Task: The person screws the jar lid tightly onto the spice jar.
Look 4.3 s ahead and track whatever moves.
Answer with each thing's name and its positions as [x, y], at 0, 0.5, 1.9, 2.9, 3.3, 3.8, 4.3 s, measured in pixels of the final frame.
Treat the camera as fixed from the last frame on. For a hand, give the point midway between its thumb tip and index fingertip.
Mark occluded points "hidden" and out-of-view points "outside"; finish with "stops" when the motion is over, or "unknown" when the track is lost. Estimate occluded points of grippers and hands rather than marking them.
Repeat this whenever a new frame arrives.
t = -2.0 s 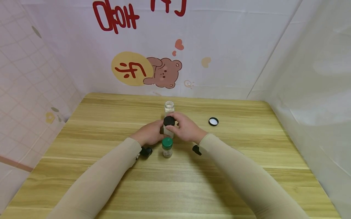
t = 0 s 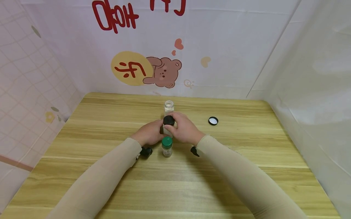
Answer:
left hand: [170, 130] [170, 130] [166, 132] [163, 113] [167, 112] [169, 111] [169, 111]
right hand: [165, 122] [165, 123] [204, 114] [210, 119] [211, 120] [213, 121] [212, 122]

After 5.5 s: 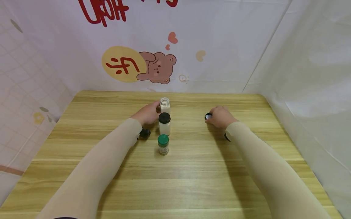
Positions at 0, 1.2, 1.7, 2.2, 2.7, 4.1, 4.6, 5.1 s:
black jar lid: [209, 116] [204, 115] [198, 113] [193, 111] [188, 108] [177, 102] [175, 102] [173, 101]
right hand: [209, 119] [205, 115] [198, 113] [193, 112] [187, 110] [175, 104] [173, 102] [172, 102]

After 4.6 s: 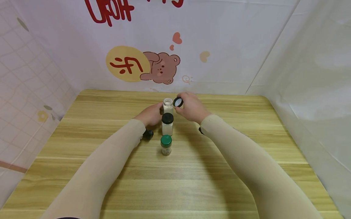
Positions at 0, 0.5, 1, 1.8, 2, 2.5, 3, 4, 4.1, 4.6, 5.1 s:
black jar lid: [178, 102] [177, 102] [176, 100] [173, 99] [172, 99] [170, 100] [168, 101] stops
right hand: [177, 103] [175, 102] [174, 101] [170, 101] [169, 101] [167, 102] stops

